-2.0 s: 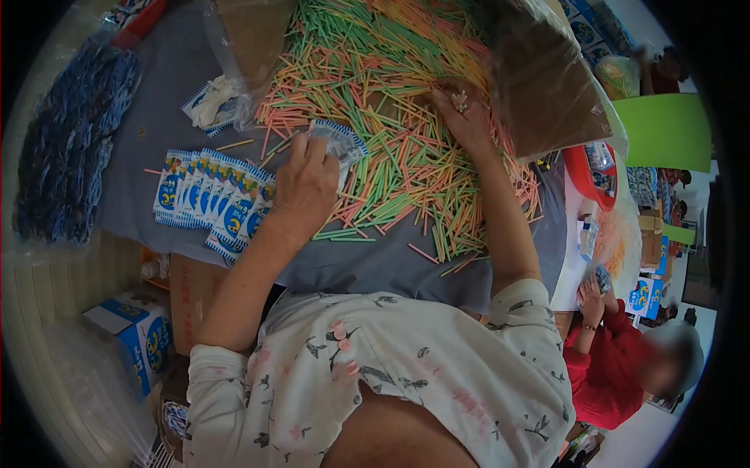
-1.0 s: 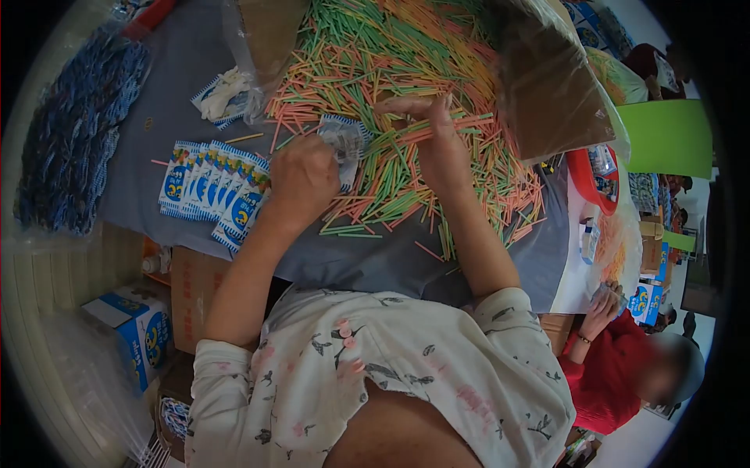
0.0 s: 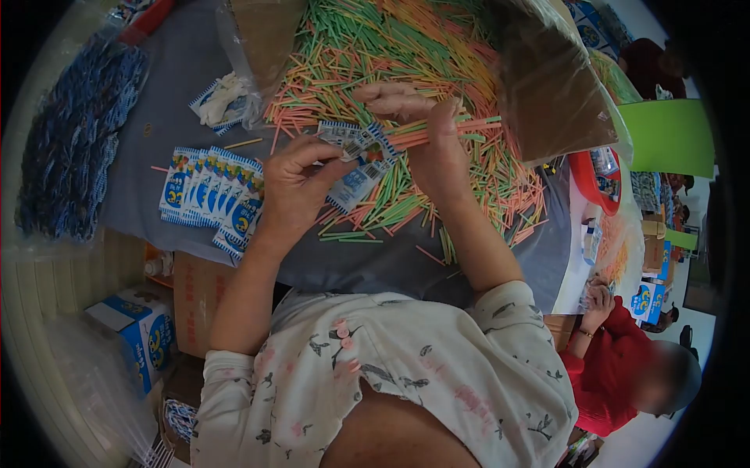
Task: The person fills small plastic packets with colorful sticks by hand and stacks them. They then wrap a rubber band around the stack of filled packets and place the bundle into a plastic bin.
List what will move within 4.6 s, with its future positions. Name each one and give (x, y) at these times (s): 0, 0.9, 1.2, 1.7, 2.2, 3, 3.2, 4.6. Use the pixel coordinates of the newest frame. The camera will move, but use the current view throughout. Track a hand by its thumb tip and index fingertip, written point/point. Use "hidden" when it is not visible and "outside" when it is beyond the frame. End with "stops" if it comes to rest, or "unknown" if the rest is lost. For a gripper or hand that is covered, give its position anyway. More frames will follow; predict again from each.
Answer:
stack of blue and white packets: (213, 194) (213, 194) (213, 194) (213, 194) (213, 194) (212, 202) (215, 199) (195, 207)
blue and white plastic packet: (366, 150) (373, 136) (410, 123) (387, 147) (350, 194) (254, 228) (248, 218) hidden
bunch of colorful sticks: (441, 131) (398, 125) (408, 114) hidden hidden hidden hidden hidden
left hand: (346, 168)/(345, 158) (377, 159)/(378, 145) (407, 144)/(413, 133) (386, 167)/(390, 158) (353, 207)/(345, 203) (180, 180)/(158, 180) (190, 175)/(175, 180) (210, 237)/(175, 192)
right hand: (456, 103)/(365, 111) (373, 139)/(355, 103) (444, 106)/(425, 66) (394, 166)/(383, 127) (360, 201)/(341, 164) (268, 245)/(273, 225) (253, 232)/(255, 205) (218, 232)/(229, 148)

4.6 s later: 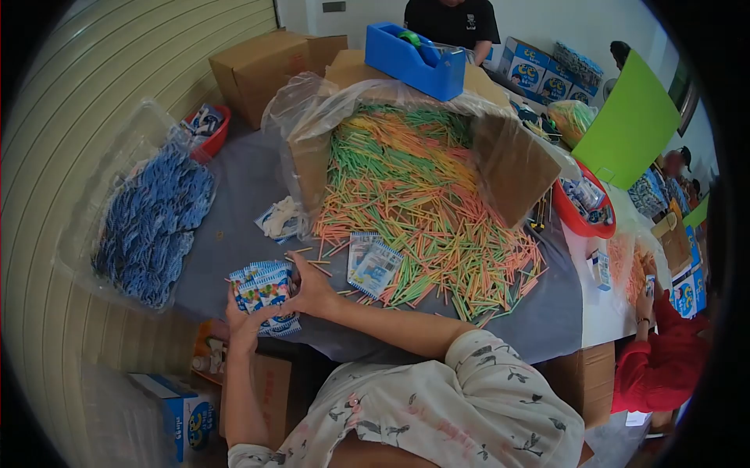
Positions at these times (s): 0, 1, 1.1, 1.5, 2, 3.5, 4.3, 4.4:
stack of blue and white packets: (264, 289) (284, 287) (289, 290) (288, 298) (285, 292) (296, 282) (160, 145) (160, 146)
left hand: (276, 307)/(250, 276) (285, 316)/(248, 256) (288, 321)/(252, 264) (299, 318)/(272, 273) (290, 319)/(253, 260) (279, 299)/(270, 278) (154, 155)/(148, 140) (154, 157)/(147, 140)
right hand: (281, 310)/(289, 251) (298, 313)/(270, 250) (304, 315)/(276, 258) (298, 313)/(270, 266) (300, 313)/(274, 259) (290, 308)/(286, 262) (304, 292)/(287, 263) (304, 294)/(286, 267)

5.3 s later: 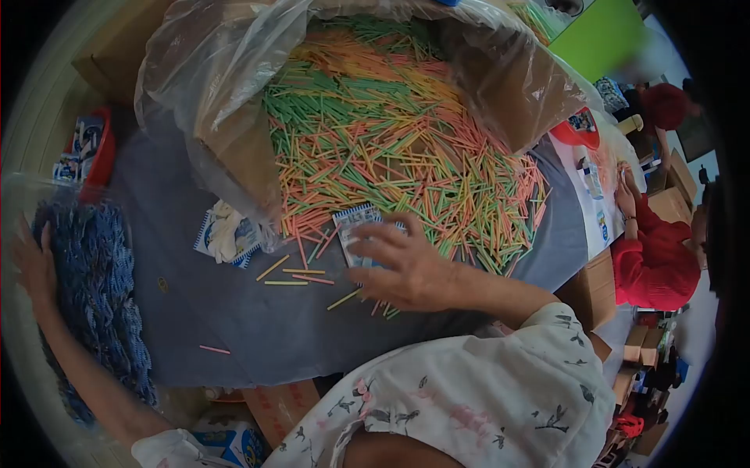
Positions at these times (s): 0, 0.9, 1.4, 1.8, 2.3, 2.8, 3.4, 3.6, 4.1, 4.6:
bunch of colorful sticks: hidden hidden hidden hidden hidden hidden (467, 109) (454, 117) (460, 116) (437, 140)
left hand: (46, 230)/(22, 215) (234, 241)/(225, 239) (384, 245)/(350, 218) (367, 268)/(369, 232) (371, 283)/(364, 262) (372, 264)/(374, 250) (364, 261)/(362, 262) (365, 264)/(363, 264) (372, 262)/(365, 259) (363, 268)/(358, 260)
right hand: (368, 292)/(355, 277) (484, 217)/(481, 202) (477, 224)/(475, 210) (475, 201)/(470, 189) (448, 117)/(442, 113) (449, 131)/(438, 114) (443, 112)/(442, 113) (434, 122)/(425, 114) (439, 115)/(431, 107) (421, 141)/(417, 131)

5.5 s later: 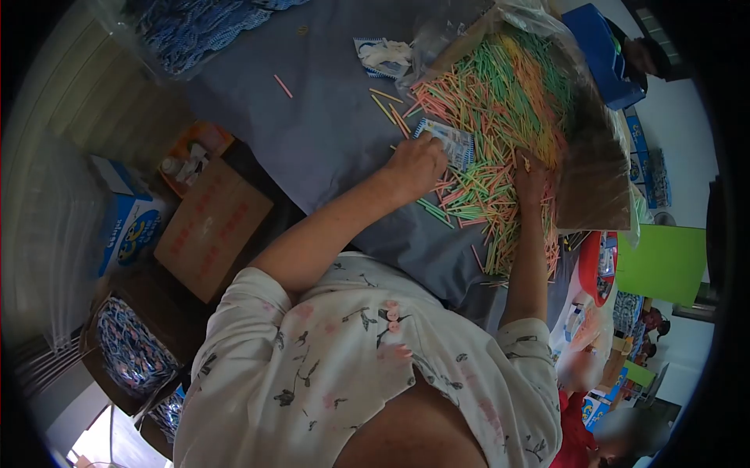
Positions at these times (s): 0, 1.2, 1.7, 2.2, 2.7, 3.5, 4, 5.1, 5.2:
blue and white plastic packet: (449, 143) hidden hidden (426, 129) (451, 138) (479, 130) (495, 134) (379, 104) (407, 91)
bunch of colorful sticks: (525, 163) hidden hidden hidden (542, 159) (544, 162) (539, 138) hidden hidden
left hand: (436, 164)/(432, 164) (456, 157)/(452, 146) (451, 157)/(454, 150) (440, 171)/(438, 166) (430, 143)/(430, 142) (447, 142)/(451, 134) (468, 147)/(471, 138) (359, 104)/(365, 90) (388, 103)/(397, 85)
right hand: (517, 151)/(516, 146) (522, 139)/(533, 138) (518, 142)/(527, 136) (510, 151)/(514, 144) (526, 138)/(519, 134) (532, 143)/(517, 130) (556, 126)/(502, 101) (541, 137)/(544, 134) (529, 126)/(533, 124)

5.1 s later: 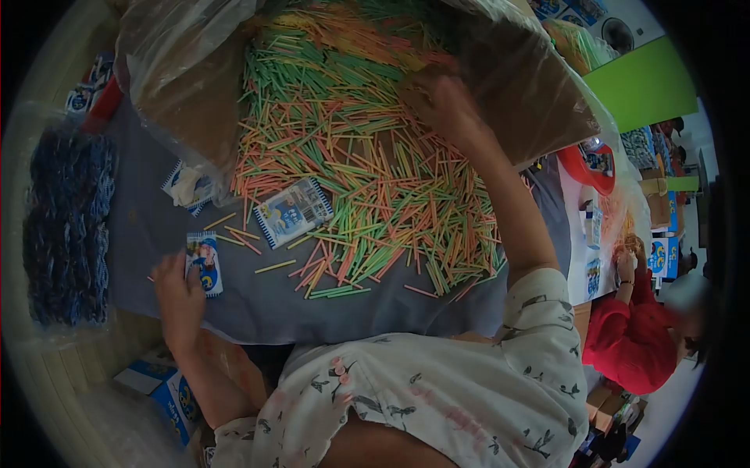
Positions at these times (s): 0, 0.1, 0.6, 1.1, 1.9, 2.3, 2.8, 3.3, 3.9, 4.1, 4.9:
blue and white plastic packet: (205, 264) (203, 248) (180, 277) stops
blue and white plastic packet: (294, 212) (294, 212) (297, 206) (300, 207) (301, 208) (298, 209) (315, 189) (306, 185) (226, 262) (206, 254) (203, 280)
bunch of colorful sticks: hidden hidden hidden hidden (391, 59) (408, 80) (352, 148) (329, 163) hidden hidden hidden
left hand: (200, 266)/(194, 247) (211, 252)/(202, 229) (295, 238)/(296, 224) (290, 230)/(287, 227) (295, 228)/(296, 220) (283, 222)/(277, 213) (311, 205)/(304, 191) (312, 199)/(307, 184) (233, 271)/(222, 250) (215, 262)/(208, 236) (290, 233)/(288, 233)
right hand: (401, 93)/(405, 83) (378, 92)/(384, 82) (350, 73)/(347, 54) (360, 77)/(352, 58) (360, 69)/(367, 51) (363, 87)/(371, 62) (321, 142)/(271, 147) (280, 178)/(264, 159) (338, 100)/(334, 93) (382, 81)/(387, 69) (367, 94)/(360, 89)

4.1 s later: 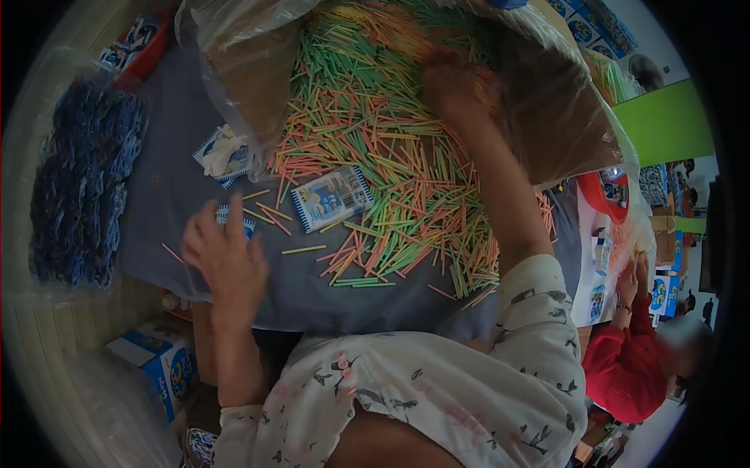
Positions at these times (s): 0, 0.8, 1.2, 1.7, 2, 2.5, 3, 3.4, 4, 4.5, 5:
blue and white plastic packet: (238, 226) (230, 252) stops
blue and white plastic packet: (332, 198) (337, 194) (340, 197) (359, 187) (350, 194) (243, 243) stops
bunch of colorful sticks: hidden (425, 109) (448, 121) (389, 165) hidden hidden hidden hidden hidden hidden hidden
blue and white plastic packet: hidden hidden hidden hidden hidden (333, 199) (345, 191) (342, 195) (343, 193) (366, 175) (389, 180)
bunch of colorful sticks: hidden hidden hidden hidden hidden hidden (469, 79) (421, 128) (438, 124) (428, 150) hidden
left hand: (245, 235)/(244, 208) (326, 217)/(325, 217) (326, 212)/(320, 204) (350, 209)/(346, 194) (363, 210)/(361, 192) (234, 236)/(221, 216) (337, 215)/(338, 201) (326, 215)/(327, 201) (323, 216)/(324, 207) (356, 194)/(350, 184) (395, 198)/(394, 170)
right hand: (428, 86)/(434, 75) (419, 95)/(411, 89) (453, 85)/(392, 98) (358, 161)/(324, 173) (359, 186)/(326, 134) (422, 126)/(418, 106) (448, 95)/(445, 83) (400, 120)/(397, 115) (443, 95)/(413, 113) (425, 124)/(382, 129) (406, 135)/(366, 132)

